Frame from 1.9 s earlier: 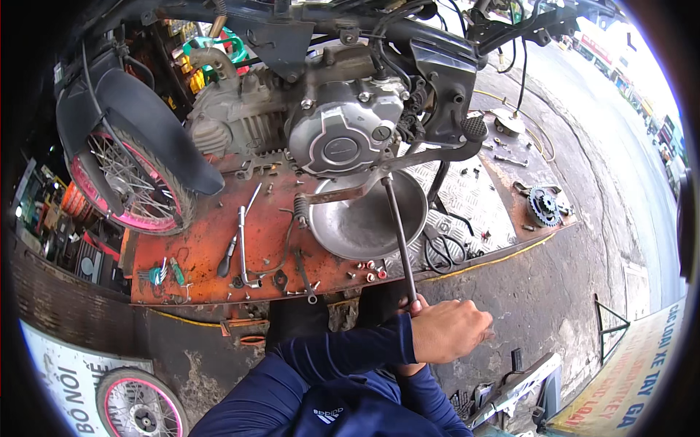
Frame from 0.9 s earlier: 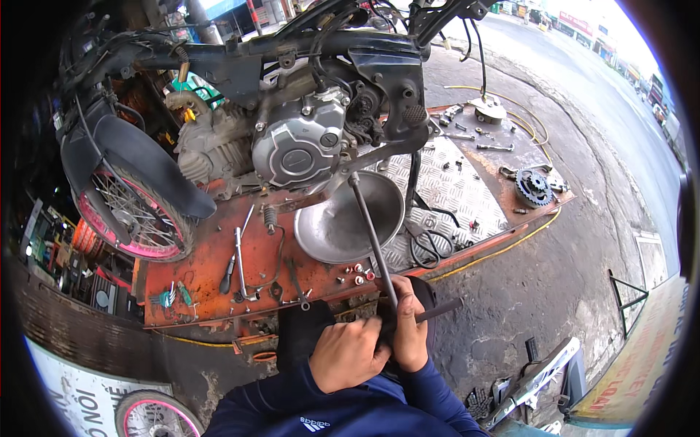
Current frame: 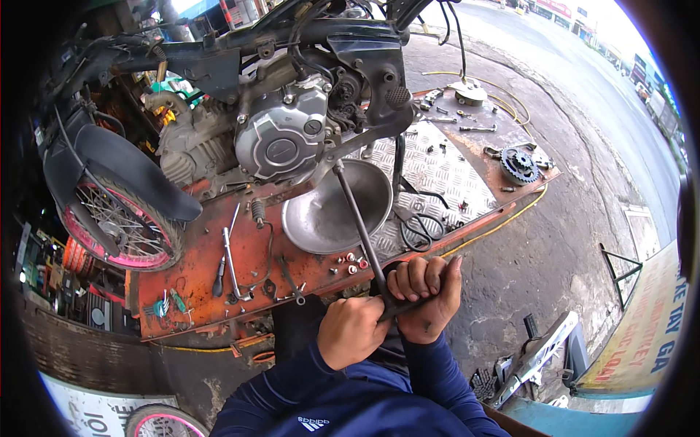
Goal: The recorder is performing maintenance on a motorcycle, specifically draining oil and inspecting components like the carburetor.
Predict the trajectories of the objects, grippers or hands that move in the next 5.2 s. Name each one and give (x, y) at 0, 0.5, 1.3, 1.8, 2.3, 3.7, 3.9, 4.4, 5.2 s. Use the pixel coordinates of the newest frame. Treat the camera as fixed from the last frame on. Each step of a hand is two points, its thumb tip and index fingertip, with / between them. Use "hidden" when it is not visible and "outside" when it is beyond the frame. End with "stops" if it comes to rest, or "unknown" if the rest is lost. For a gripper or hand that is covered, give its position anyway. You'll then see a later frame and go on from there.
T-handle socket wrench: (365, 240) (369, 235) (367, 237) (371, 237) (366, 207) (365, 240) (354, 254) (366, 277) (408, 298)
left hand: (388, 317)/(376, 317) (406, 315)/(388, 319) (394, 315)/(381, 315) (403, 323)/(390, 322) (391, 268)/(404, 249) (309, 187)/(322, 176) (306, 194)/(321, 183) (392, 353)/(375, 348) (408, 318)/(404, 328)
right hand: (467, 256)/(438, 291) (502, 288)/(480, 261) (511, 269)/(469, 290) (489, 280)/(463, 310) (513, 257)/(505, 300) (482, 267)/(470, 291) (467, 280)/(456, 304) (425, 286)/(422, 309) (417, 327)/(463, 334)

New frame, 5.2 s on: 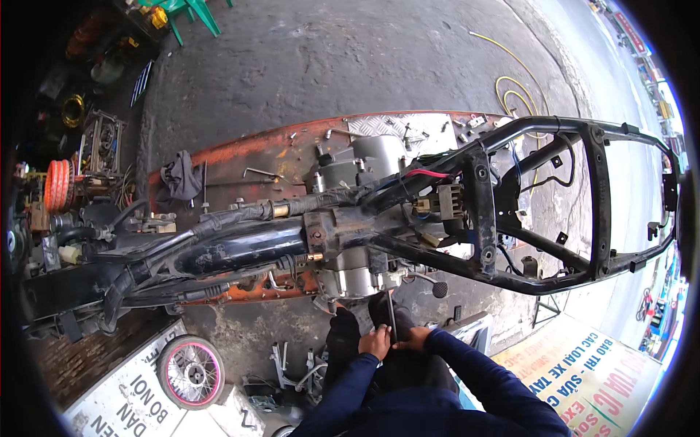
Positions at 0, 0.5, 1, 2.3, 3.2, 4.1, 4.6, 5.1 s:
T-handle socket wrench: (392, 317) (393, 320) (393, 321) (389, 291) (397, 301) (421, 298) (433, 296) (411, 296)
round metal basin: (365, 259) (365, 259) (365, 259) (365, 259) (337, 282) (224, 378) (260, 359) (275, 327)
left hand: (389, 329)/(385, 330) (390, 329)/(387, 331) (395, 327)/(394, 327) (388, 349)/(381, 348) (314, 299)/(316, 290) (249, 383)/(247, 375) (278, 392)/(266, 380) (278, 357)/(274, 348)
right hand: (394, 345)/(412, 344) (393, 347)/(414, 346) (396, 347)/(405, 353) (394, 336)/(391, 337) (416, 325)/(396, 311) (425, 303)/(412, 287) (438, 303)/(427, 288) (429, 317)/(412, 306)

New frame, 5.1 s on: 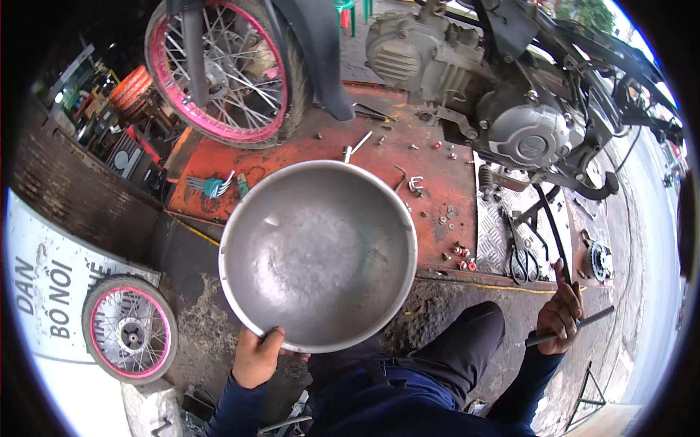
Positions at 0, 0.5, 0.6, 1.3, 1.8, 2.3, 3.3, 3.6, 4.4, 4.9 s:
T-handle socket wrench: (559, 246) (562, 242) (563, 240) (550, 254) (539, 255) (526, 248) (510, 235) (520, 240) (524, 252) (529, 257)
round metal basin: (318, 257) (326, 256) (335, 258) (454, 231) (469, 210) (462, 202) (485, 217) stops
left hand: (280, 334)/(282, 315) (287, 351)/(277, 342) (290, 351)/(286, 346) (417, 257)/(422, 257) (446, 230)/(449, 235) (431, 214)/(419, 212) (512, 226)/(503, 226) (519, 226)/(510, 222) (521, 229)/(519, 226) (528, 226)/(527, 225)
right hand: (578, 286)/(561, 261) (582, 284)/(562, 262) (583, 285)/(563, 263) (559, 290)/(549, 265) (537, 289)/(533, 262) (515, 281)/(505, 264) (512, 285)/(496, 285) (526, 292)/(514, 290) (534, 297)/(518, 299) (541, 299)/(526, 298)

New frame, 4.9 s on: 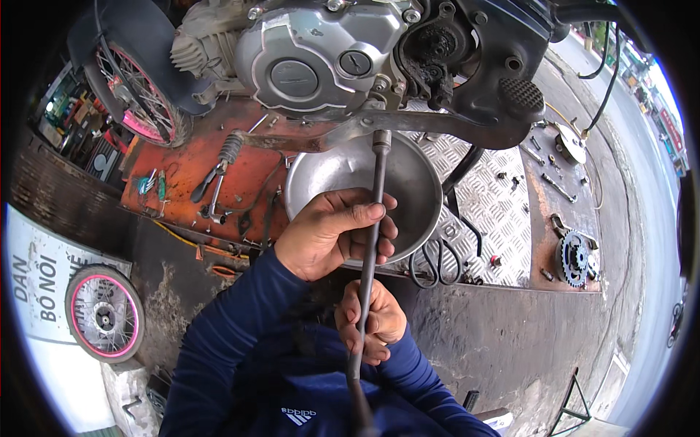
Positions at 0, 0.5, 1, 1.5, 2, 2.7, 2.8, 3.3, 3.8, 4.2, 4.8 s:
T-handle socket wrench: (370, 253) (370, 250) (371, 253) (371, 246) (379, 243) (369, 259) (365, 263) (366, 281) (437, 279) (462, 265) (470, 266)
oil drain bolt: hidden hidden hidden hidden hidden (365, 131) (362, 131) (340, 159) (365, 196) (374, 206) (379, 207)
left hand: (374, 205)/(391, 204) (369, 197)/(386, 196) (359, 170)/(378, 169) (370, 149)/(374, 125) (375, 149)/(382, 131) (362, 195)/(357, 137) (357, 200)/(350, 141) (349, 219)/(335, 167) (381, 265)/(367, 211) (391, 274)/(384, 222) (395, 279)/(389, 223)
right hand: (388, 323)/(354, 316) (375, 307)/(343, 301) (359, 307)/(329, 309) (355, 292)/(333, 301) (359, 292)/(339, 302) (348, 328)/(333, 338) (346, 333)/(332, 344) (377, 341)/(351, 341) (489, 342)/(472, 347) (534, 321)/(522, 333) (539, 319)/(531, 336)

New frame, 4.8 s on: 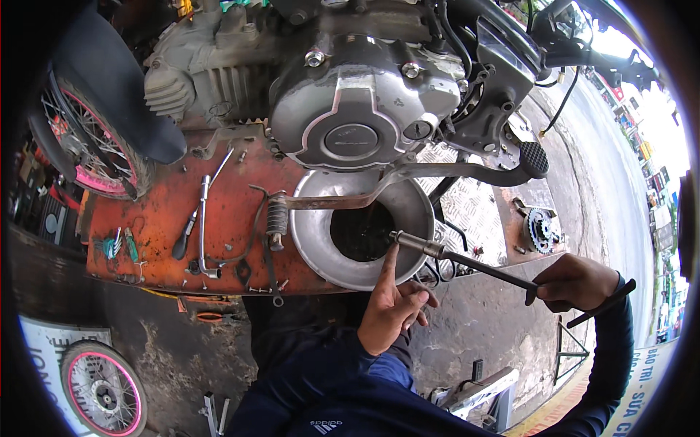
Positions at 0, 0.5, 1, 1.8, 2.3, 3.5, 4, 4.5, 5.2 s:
T-handle socket wrench: (487, 270) (455, 290) (425, 320) (517, 324) (512, 277) (501, 224) (503, 230) stops
oil drain bolt: (394, 235) (391, 223) (411, 241) hidden hidden (479, 234) stops
left hand: (425, 293)/(397, 245) (409, 272)/(389, 232) (400, 255)/(409, 246) (485, 233)/(481, 227) (477, 225)/(472, 225) (315, 289)/(297, 261) (303, 257)/(287, 232) (309, 254)/(291, 230) (313, 281)/(298, 265)
right hand: (541, 293)/(537, 305) (486, 330)/(486, 341) (431, 355)/(429, 353) (501, 349)/(492, 354) (505, 300)/(504, 307) (502, 243)/(507, 244) (431, 246)/(431, 244) (431, 244)/(436, 237) (457, 201)/(421, 197)

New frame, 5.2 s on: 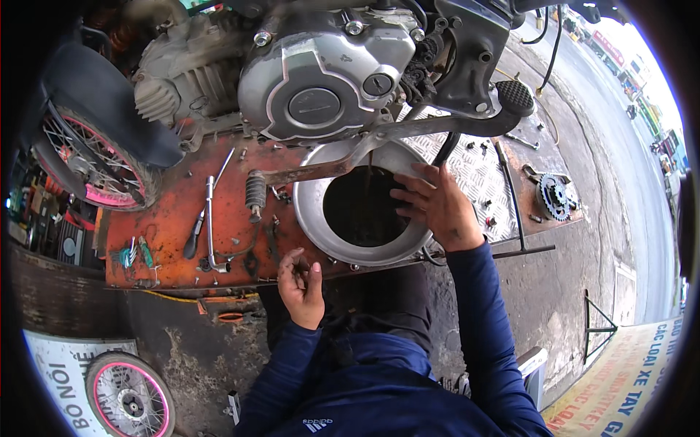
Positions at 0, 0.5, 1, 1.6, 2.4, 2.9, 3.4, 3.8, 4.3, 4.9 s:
right hand: (454, 166)/(419, 168) (443, 142)/(407, 161) (450, 135)/(413, 154) (442, 129)/(406, 144) (436, 128)/(406, 131) (420, 122)/(391, 131) (438, 112)/(412, 121) (441, 109)/(411, 115) (415, 142)/(394, 141) (416, 142)/(396, 141)

